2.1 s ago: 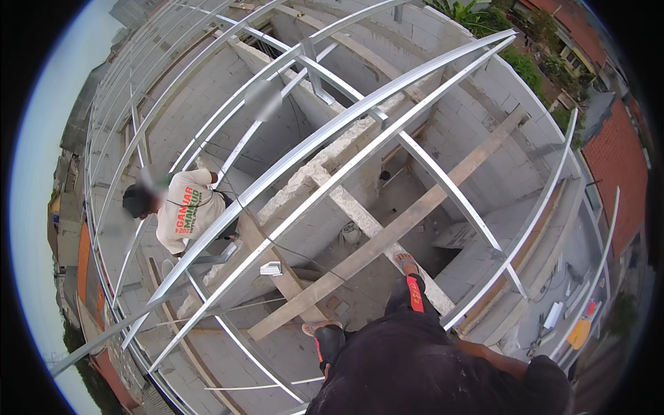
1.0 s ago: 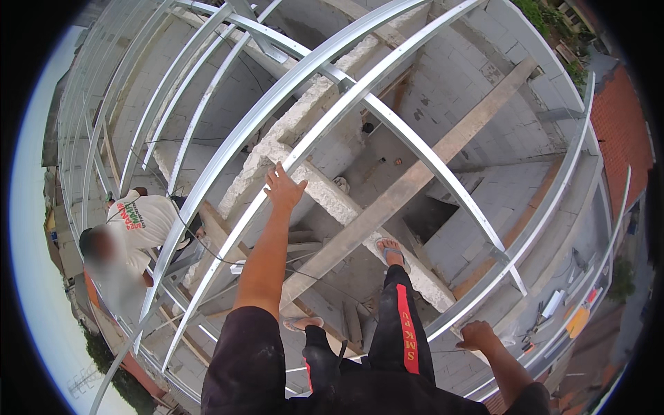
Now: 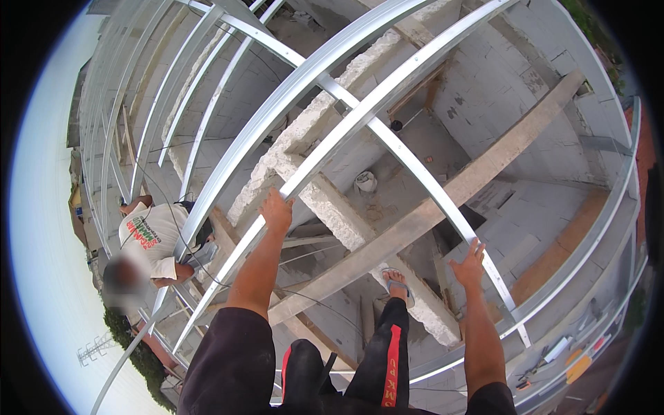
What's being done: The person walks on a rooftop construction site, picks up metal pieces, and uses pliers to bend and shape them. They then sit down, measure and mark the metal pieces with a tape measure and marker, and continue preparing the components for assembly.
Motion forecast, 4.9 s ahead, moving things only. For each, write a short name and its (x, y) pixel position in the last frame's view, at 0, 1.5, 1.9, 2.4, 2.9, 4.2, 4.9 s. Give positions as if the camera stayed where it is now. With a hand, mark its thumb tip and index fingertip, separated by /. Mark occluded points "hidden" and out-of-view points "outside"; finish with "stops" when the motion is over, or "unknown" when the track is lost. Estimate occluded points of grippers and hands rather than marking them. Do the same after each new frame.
left hand: (293, 200)/(277, 191) (293, 196)/(277, 191) (287, 195)/(269, 187) (376, 231)/(349, 213) (493, 335)/(482, 321) (488, 317)/(476, 315) (473, 307)/(467, 301)
right hand: (451, 262)/(478, 237) (449, 266)/(479, 240) (451, 267)/(477, 243) (458, 256)/(478, 239) (493, 376)/(502, 377) (481, 369)/(495, 369) (482, 368)/(494, 368)

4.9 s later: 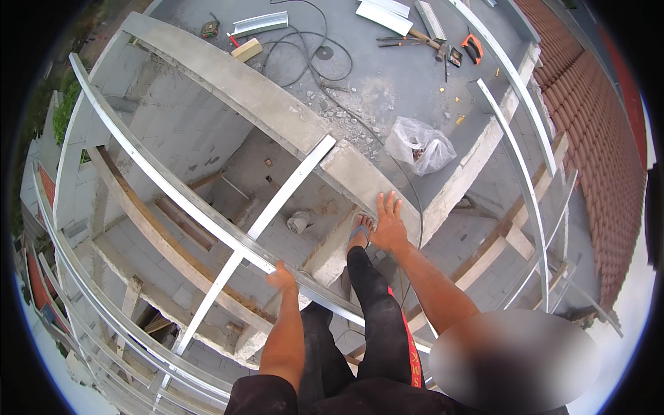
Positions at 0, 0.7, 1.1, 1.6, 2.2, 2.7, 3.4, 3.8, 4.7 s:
left hand: (283, 261)/(279, 267) (286, 289)/(263, 289) (339, 342)/(333, 319) (403, 13)/(403, 89) outside outside unknown
right hand: (372, 227)/(382, 192) (370, 230)/(378, 197) (519, 197)/(515, 186) (587, 121)/(575, 115) (583, 62)/(574, 62) unknown

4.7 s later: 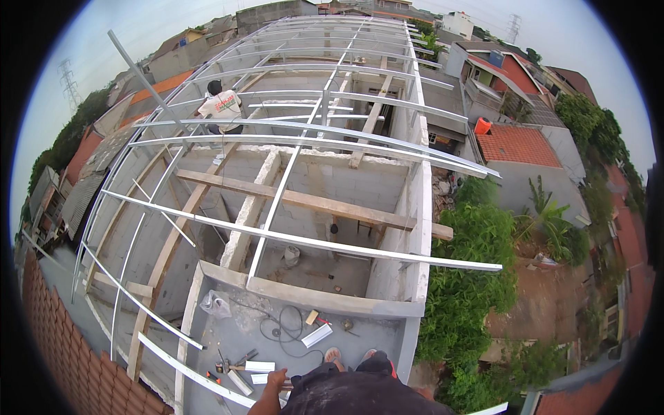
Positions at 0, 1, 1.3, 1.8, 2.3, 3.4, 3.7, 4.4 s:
left hand: (289, 368)/(287, 371) (299, 362)/(298, 365) (299, 362)/(298, 366) (300, 365)/(298, 364) (302, 365)/(297, 363) (308, 369)/(307, 360) stops
right hand: (411, 382)/(410, 378) (415, 368)/(413, 362) (411, 367)/(409, 363) (413, 373)/(409, 368) (410, 376)/(407, 371) (415, 363)/(416, 364) (416, 365)/(414, 364) (414, 371)/(411, 366)

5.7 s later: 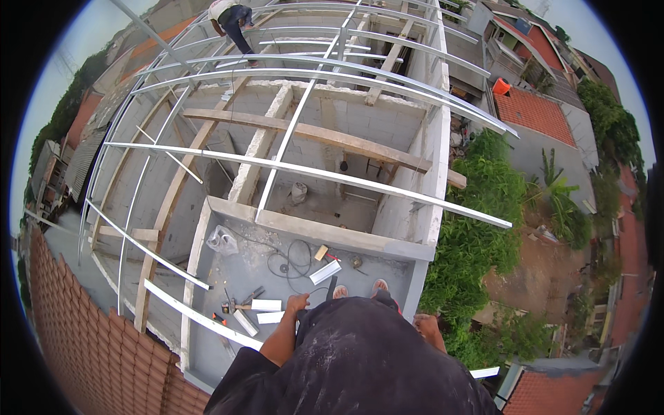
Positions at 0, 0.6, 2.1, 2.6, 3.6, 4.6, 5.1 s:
short silver metal channel piece: (267, 305) (267, 305) (267, 305) (267, 305) (271, 305) (294, 338) (297, 340)
left hand: (313, 294)/(310, 294) (315, 317)/(317, 320) (370, 347)/(376, 343) (369, 334)/(371, 343) (340, 351)/(337, 369) (296, 337)/(293, 335) (294, 345)/(293, 339)
right hand: (419, 323)/(415, 318) (430, 316)/(427, 313) (380, 269)/(380, 269) (355, 264)/(354, 262) (270, 305)/(264, 295) (264, 310)/(259, 308) (261, 291)/(261, 288)

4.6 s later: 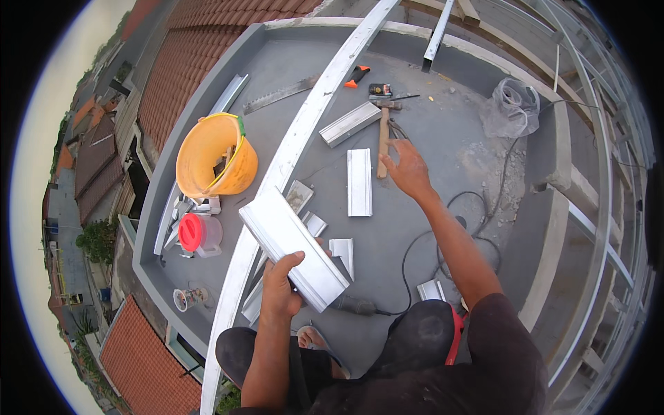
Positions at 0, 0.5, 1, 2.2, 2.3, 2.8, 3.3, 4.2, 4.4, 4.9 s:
short silver metal channel piece: (294, 249) (287, 253) (301, 217) (269, 202) (254, 205) (239, 221) (345, 239) (375, 246) (389, 250) (400, 258)
short silver metal channel piece: (431, 293) (431, 293) (431, 293) (431, 293) (431, 293) (431, 293) (431, 293) (431, 293) (431, 294) (434, 257)
pliers with black and orange handles: (398, 133) (407, 153) (489, 227) (428, 238) (432, 232) (410, 210) stops
left hand: (298, 255)/(306, 238) (269, 248)/(293, 239) (279, 207)/(304, 201) (211, 211)/(238, 185) (200, 218)/(225, 191) (209, 223)/(229, 206) (336, 217)/(339, 221) (359, 228)/(368, 233) (377, 227)/(387, 237) (390, 233)/(400, 246)
right hand: (379, 164)/(384, 150) (411, 161)/(415, 161) (483, 243)/(470, 260) (421, 233)/(425, 246) (420, 225)/(425, 235) (423, 213)/(431, 205) (426, 364)/(447, 353) (434, 333)/(450, 316) (434, 312)/(453, 297) (427, 270)/(448, 255)

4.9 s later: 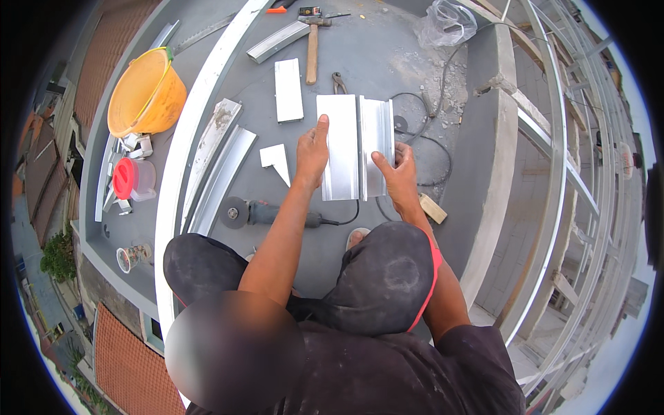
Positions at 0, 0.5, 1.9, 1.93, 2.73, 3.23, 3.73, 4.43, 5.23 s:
short silver metal channel piece: (338, 147) (337, 149) (250, 70) (254, 70) (196, 79) (215, 78) (219, 84) stops
short silver metal channel piece: (378, 147) (374, 151) (396, 20) (412, 23) (359, 24) (342, 22) (343, 23) (346, 18) (352, 20)
left hand: (323, 114)/(337, 135) (320, 117)/(331, 134) (221, 67)/(258, 46) (225, 66)/(261, 47) (148, 70)/(194, 57) (184, 63)/(202, 57) (184, 72)/(204, 66) stops
right hand: (371, 155)/(392, 143) (382, 151)/(387, 134) (418, 9)/(427, 10) (434, 16)/(438, 17) (372, 9)/outside (369, 24)/outside (371, 28)/outside (378, 25)/outside (385, 28)/outside

